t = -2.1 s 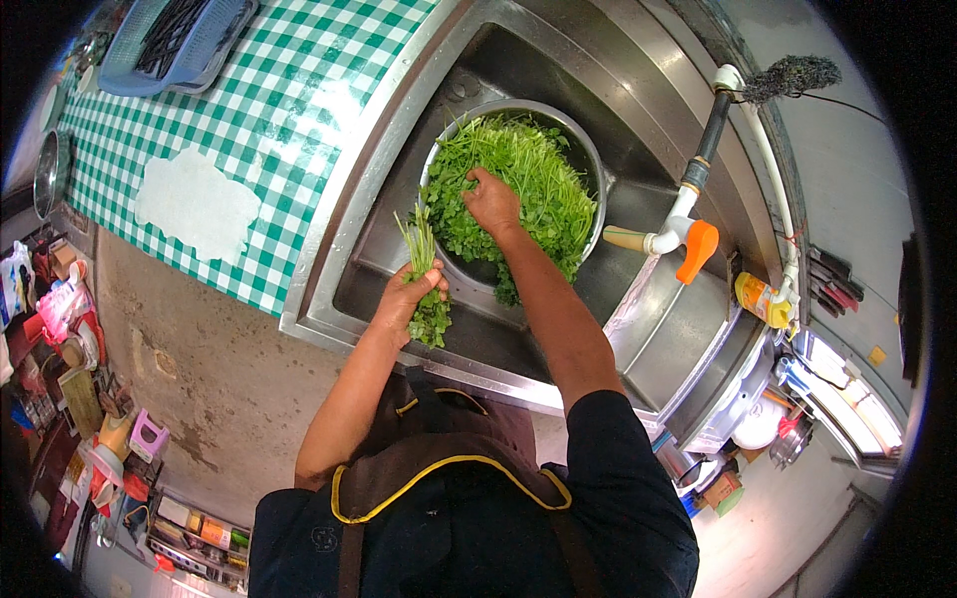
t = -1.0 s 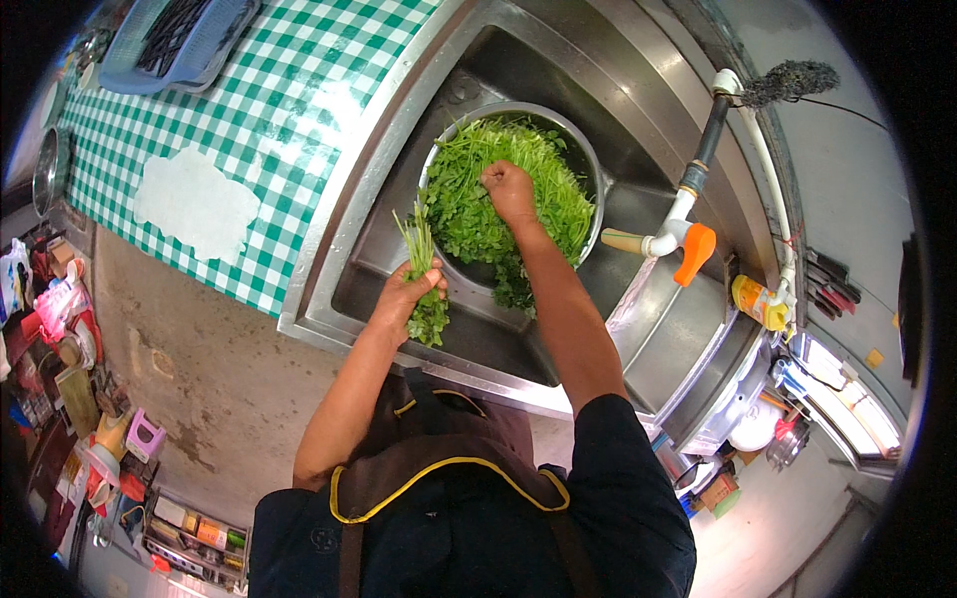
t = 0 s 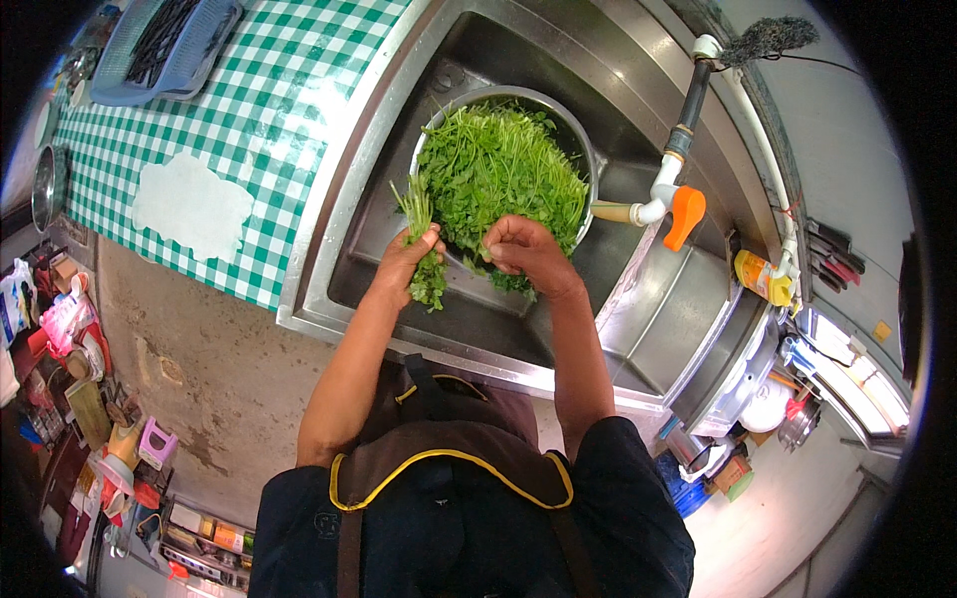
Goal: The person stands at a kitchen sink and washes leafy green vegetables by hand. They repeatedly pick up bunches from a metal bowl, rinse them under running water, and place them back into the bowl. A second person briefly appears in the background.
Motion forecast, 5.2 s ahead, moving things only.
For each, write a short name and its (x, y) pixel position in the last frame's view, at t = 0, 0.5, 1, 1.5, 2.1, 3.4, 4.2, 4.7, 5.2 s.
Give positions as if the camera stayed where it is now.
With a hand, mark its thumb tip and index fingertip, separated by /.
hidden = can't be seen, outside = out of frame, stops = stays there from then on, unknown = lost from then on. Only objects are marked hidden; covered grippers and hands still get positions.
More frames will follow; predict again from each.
small bunch of leafy greens: (423, 245) (433, 246) (411, 258) (409, 261) (413, 262) (411, 264) (416, 256) (432, 239) (423, 241)
left hand: (435, 230)/(438, 229) (433, 231)/(448, 233) (418, 245)/(424, 246) (419, 250)/(424, 250) (422, 252)/(427, 251) (422, 255)/(425, 251) (425, 247)/(428, 245) (432, 222)/(443, 227) (417, 219)/(431, 226)
right hand: (493, 249)/(491, 245) (460, 250)/(450, 243) (470, 201)/(468, 189) (482, 195)/(489, 156) (467, 186)/(460, 174) (460, 180)/(465, 169) (495, 181)/(494, 184) (461, 246)/(461, 246) (437, 253)/(438, 248)

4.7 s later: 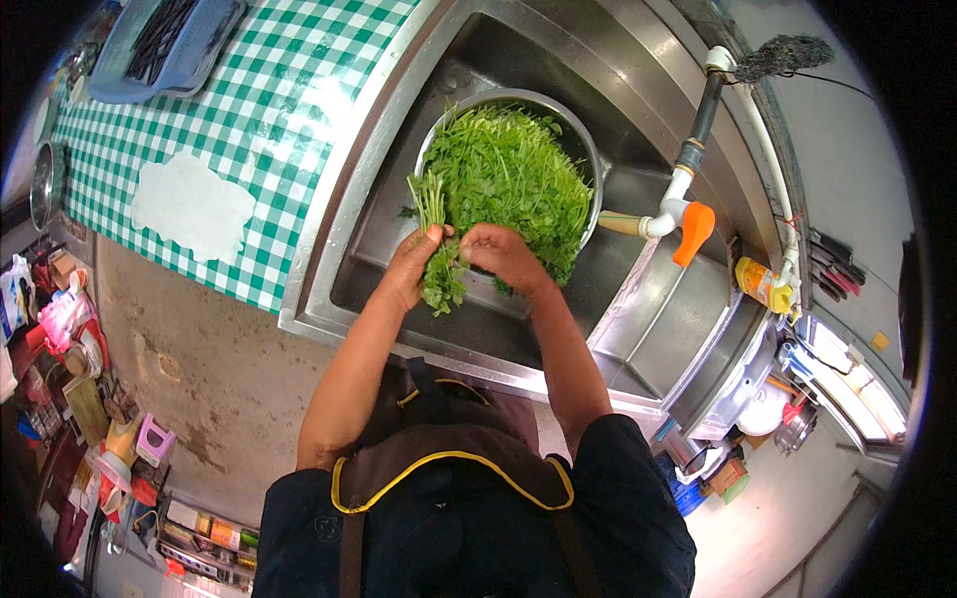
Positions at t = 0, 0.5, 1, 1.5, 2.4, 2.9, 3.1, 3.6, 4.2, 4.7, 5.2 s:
small bunch of leafy greens: (437, 244) (428, 245) (421, 247) (417, 262) (417, 263) (417, 263) (417, 262) (421, 244) (428, 247) (417, 259) (419, 260)
left hand: (438, 227)/(448, 232) (422, 224)/(436, 230) (425, 235)/(431, 242) (427, 247)/(429, 256) (426, 251)/(428, 259) (426, 251)/(427, 257) (427, 250)/(427, 255) (418, 224)/(431, 235) (431, 236)/(437, 236) (428, 249)/(428, 251) (430, 251)/(430, 252)
right hand: (466, 251)/(466, 251) (442, 257)/(443, 253) (447, 246)/(446, 244) (473, 178)/(477, 172) (468, 179)/(470, 171) (471, 170)/(473, 172) (484, 167)/(482, 170) (494, 204)/(487, 213) (434, 265)/(440, 266) (477, 185)/(477, 179) (480, 198)/(487, 181)

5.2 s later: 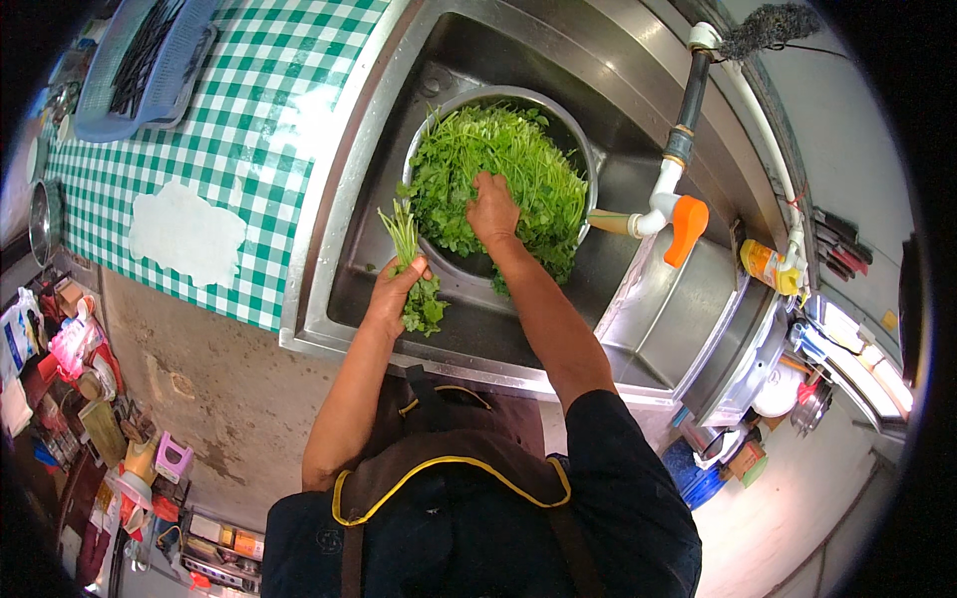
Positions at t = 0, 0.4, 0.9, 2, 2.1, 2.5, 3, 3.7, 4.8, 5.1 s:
right hand: (473, 200)/(478, 183) (473, 205)/(461, 184) (450, 185)/(459, 183) (513, 181)/(508, 177) (516, 183)/(513, 181) (476, 174)/(488, 168) (493, 178)/(487, 168) (455, 191)/(451, 182) (479, 169)/(473, 157) (481, 175)/(480, 168)

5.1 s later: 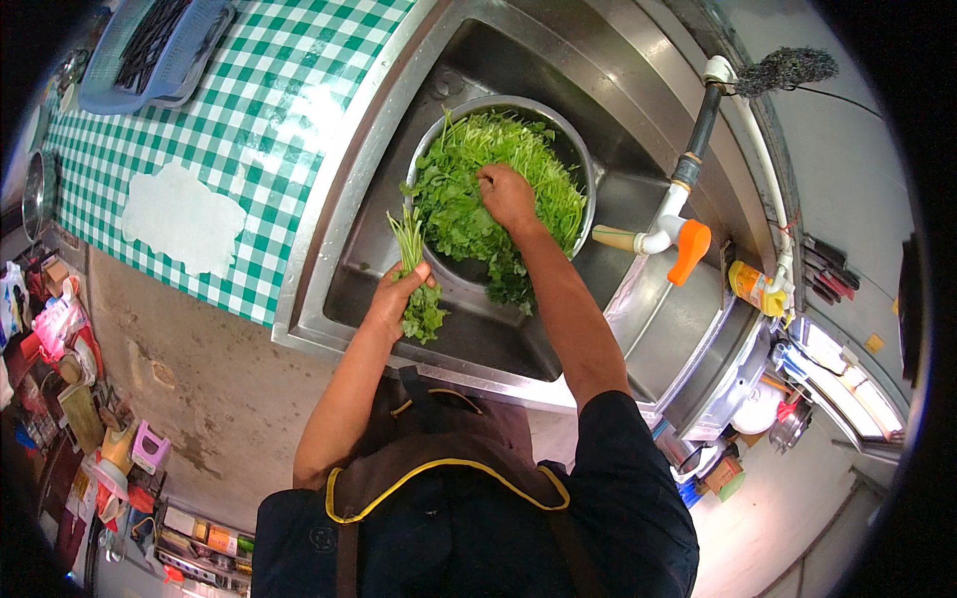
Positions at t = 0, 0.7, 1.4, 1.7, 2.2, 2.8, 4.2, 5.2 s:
small bunch of leafy greens: (414, 275) (413, 274) (417, 256) (423, 263) (413, 270) (418, 263) (416, 269) (413, 274)
left hand: (427, 265)/(427, 268) (426, 264)/(425, 268) (423, 241)/(432, 245) (434, 253)/(435, 253) (423, 258)/(424, 264) (428, 251)/(431, 256) (427, 254)/(428, 259) (425, 265)/(425, 268)
right hand: (484, 182)/(482, 175) (478, 178)/(484, 179) (470, 230)/(474, 241) (433, 283)/(438, 284) (470, 200)/(480, 198) (495, 207)/(495, 211) (473, 248)/(464, 247) (496, 199)/(497, 188)

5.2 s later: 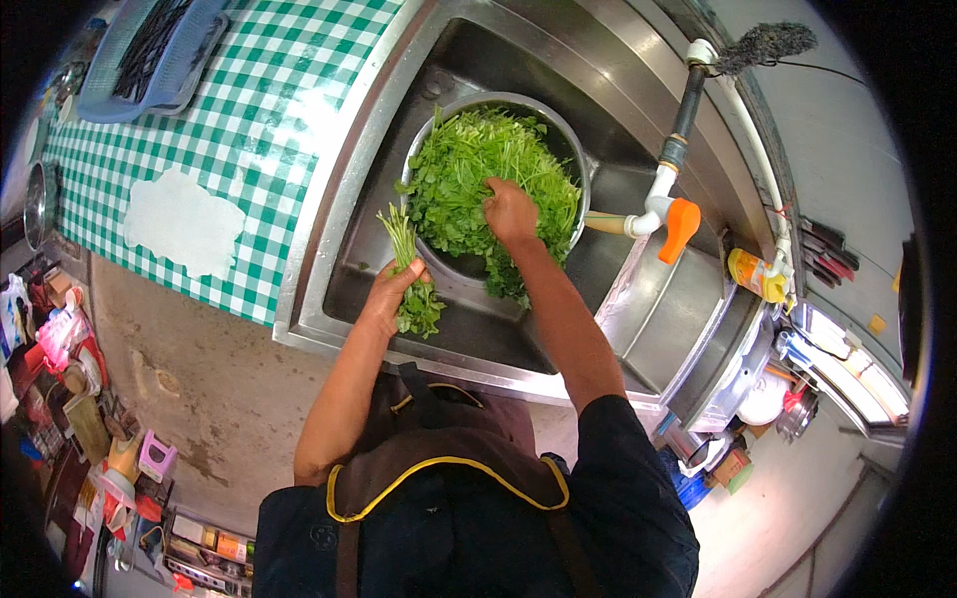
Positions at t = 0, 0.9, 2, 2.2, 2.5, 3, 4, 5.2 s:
left hand: (421, 261)/(421, 264) (422, 252)/(428, 248) (421, 263)/(417, 256) (423, 263)/(419, 254) (424, 267)/(418, 257) (425, 251)/(423, 241) (414, 258)/(417, 250) (409, 261)/(415, 261)
right hand: (490, 195)/(490, 184) (468, 252)/(468, 245) (481, 196)/(485, 194) (476, 197)/(479, 190) (475, 193)/(479, 191) (499, 212)/(500, 216) (444, 244)/(438, 256) (428, 282)/(426, 278)

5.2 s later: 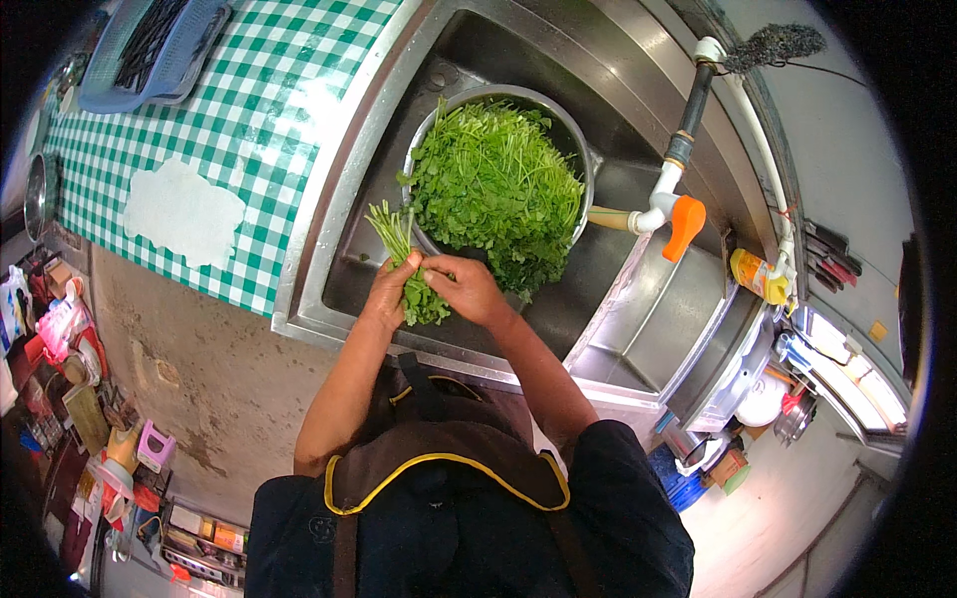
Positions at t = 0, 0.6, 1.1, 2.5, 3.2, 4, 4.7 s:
right hand: (430, 274)/(429, 270) (480, 190)/(484, 185) (462, 209)/(451, 197) (459, 213)/(450, 209) (480, 191)/(480, 182) (500, 185)/(506, 175) (557, 187)/(548, 170)

